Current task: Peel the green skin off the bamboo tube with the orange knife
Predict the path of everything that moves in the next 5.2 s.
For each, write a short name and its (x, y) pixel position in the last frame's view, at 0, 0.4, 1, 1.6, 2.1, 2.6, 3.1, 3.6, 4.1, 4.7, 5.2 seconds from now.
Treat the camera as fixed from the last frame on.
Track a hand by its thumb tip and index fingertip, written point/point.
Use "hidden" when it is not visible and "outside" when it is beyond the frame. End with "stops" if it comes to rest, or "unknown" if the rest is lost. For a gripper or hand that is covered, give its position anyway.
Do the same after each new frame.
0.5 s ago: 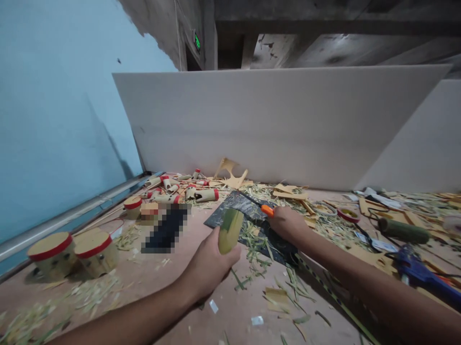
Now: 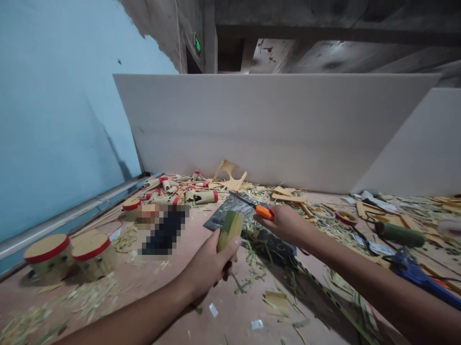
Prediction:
partly peeled green bamboo tube: (230, 233) (227, 236) (236, 248) (221, 305) (211, 308) (211, 310) (221, 293) (219, 297) (214, 320) (223, 308) (216, 305)
orange-handled knife: (259, 210) (263, 225) (285, 256) (276, 275) (262, 283) (256, 299) (246, 312) (268, 279) (258, 302) (286, 271) (266, 294)
left hand: (242, 236)/(236, 246) (225, 221)/(235, 252) (244, 263)/(239, 243) (230, 297)/(223, 269) (214, 276)/(216, 263) (233, 300)/(229, 274) (241, 321)/(229, 283) (239, 293)/(230, 282) (231, 293)/(229, 269) (248, 309)/(230, 303) (237, 296)/(229, 281)
right hand: (257, 217)/(269, 226) (265, 233)/(276, 246) (284, 274)/(282, 254) (279, 297)/(273, 271) (267, 304)/(258, 268) (260, 320)/(247, 276) (249, 336)/(235, 292) (270, 296)/(265, 267) (262, 323)/(252, 282) (274, 297)/(270, 267) (267, 312)/(260, 277)

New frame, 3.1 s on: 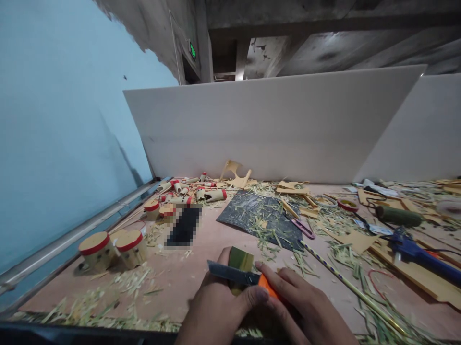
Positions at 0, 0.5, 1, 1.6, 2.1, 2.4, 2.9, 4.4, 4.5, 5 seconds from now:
partly peeled green bamboo tube: (239, 270) (238, 272) (237, 288) (243, 279) (237, 276) (235, 269) (243, 265) (238, 279) (239, 282) (231, 267)
orange-handled knife: (262, 282) (278, 257) (271, 275) (293, 249) (277, 268) (279, 274) (269, 284) (275, 269) (275, 270) (274, 265)
left hand: (258, 289)/(245, 264) (256, 266)/(246, 262) (249, 266)/(244, 251) (263, 277)/(248, 276) (254, 266)/(245, 260) (251, 267)/(237, 247) (263, 293)/(251, 272) (242, 250)/(239, 245) (246, 251)/(246, 253) (251, 260)/(241, 247)
right hand: (266, 299)/(251, 268) (281, 269)/(275, 249) (276, 290)/(265, 260) (284, 269)/(279, 248) (279, 280)/(271, 256) (280, 287)/(271, 257) (275, 303)/(261, 268) (279, 283)/(271, 256) (278, 285)/(269, 256) (277, 277)/(271, 254)

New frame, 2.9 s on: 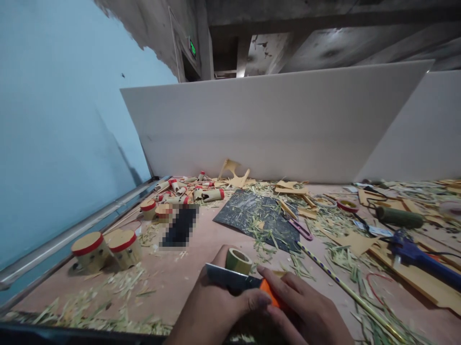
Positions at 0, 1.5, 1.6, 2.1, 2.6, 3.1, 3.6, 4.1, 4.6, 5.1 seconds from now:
partly peeled green bamboo tube: (237, 267) (231, 282) (232, 285) (224, 269) (223, 269) (222, 268) (226, 271) (233, 268) (233, 267) (229, 278)
orange-handled knife: (263, 287) (270, 272) (270, 272) (269, 267) (265, 277) (272, 268) (269, 273) (259, 291) (263, 274) (272, 264)
left hand: (256, 297)/(245, 275) (235, 252)/(234, 246) (239, 254)/(241, 255) (245, 263)/(236, 249) unknown
right hand: (268, 306)/(255, 271) (273, 286)/(266, 258) (272, 288)/(264, 258) (271, 280)/(267, 256) (269, 291)/(260, 262) (272, 282)/(269, 258) (272, 288)/(264, 260) (264, 307)/(249, 278) (271, 276)/(265, 252) (274, 278)/(269, 255)

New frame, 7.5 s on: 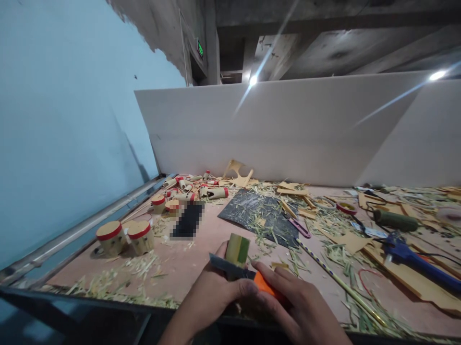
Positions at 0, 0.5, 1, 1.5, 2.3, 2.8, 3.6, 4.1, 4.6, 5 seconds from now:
partly peeled green bamboo tube: (236, 256) (238, 254) (235, 260) (230, 264) (227, 253) (226, 261) (224, 261) (226, 254) (225, 250) (229, 250)
orange-handled knife: (257, 279) (260, 274) (277, 247) (268, 231) (254, 255) (251, 218) (253, 216) (254, 233) (249, 251) (249, 256)
left hand: (257, 285)/(250, 258) (257, 274)/(250, 255) (251, 262)/(245, 257) (246, 260)/(234, 245) (246, 253)/(236, 254) (240, 246)/(233, 246) (239, 243)/(231, 248) (242, 248)/(230, 246) (246, 256)/(232, 248) (249, 256)/(227, 236)
right hand: (262, 291)/(249, 264) (263, 287)/(254, 260) (278, 256)/(276, 242) (266, 239)/(269, 244) (255, 257)/(243, 236) (250, 226)/(259, 231) (253, 219)/(255, 221) (252, 243)/(252, 238) (250, 260)/(260, 260) (251, 269)/(258, 267)

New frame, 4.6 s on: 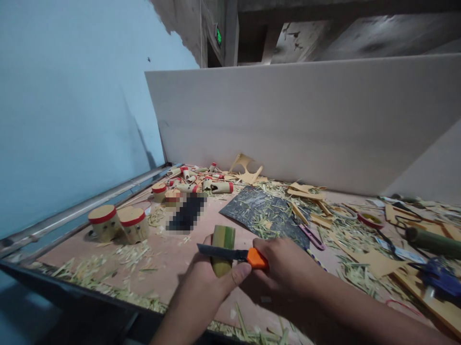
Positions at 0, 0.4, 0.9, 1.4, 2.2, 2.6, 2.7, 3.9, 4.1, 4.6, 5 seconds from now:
partly peeled green bamboo tube: (223, 252) (226, 252) (226, 254) (229, 256) (223, 260) (225, 251) (226, 252) (226, 257) (227, 253) (223, 254) (227, 265)
orange-handled knife: (250, 256) (249, 261) (268, 218) (250, 263) (266, 226) (249, 261) (248, 266) (255, 251) (248, 265) (244, 242) (270, 211)
left hand: (246, 263)/(230, 249) (249, 264)/(227, 236) (243, 257)/(233, 247) (251, 268)/(228, 241) (239, 245)/(234, 257) (250, 268)/(236, 264) (252, 270)/(238, 262) (250, 263)/(238, 264) (252, 267)/(239, 261) (247, 255)/(237, 265) (242, 252)/(237, 263)
right hand: (249, 267)/(261, 269) (250, 277)/(258, 276) (274, 227)/(277, 234) (254, 275)/(265, 275) (274, 236)/(274, 238) (255, 270)/(262, 273) (253, 280)/(262, 280) (258, 268)/(264, 266) (253, 279)/(260, 277) (262, 250)/(266, 244) (268, 217)/(277, 227)

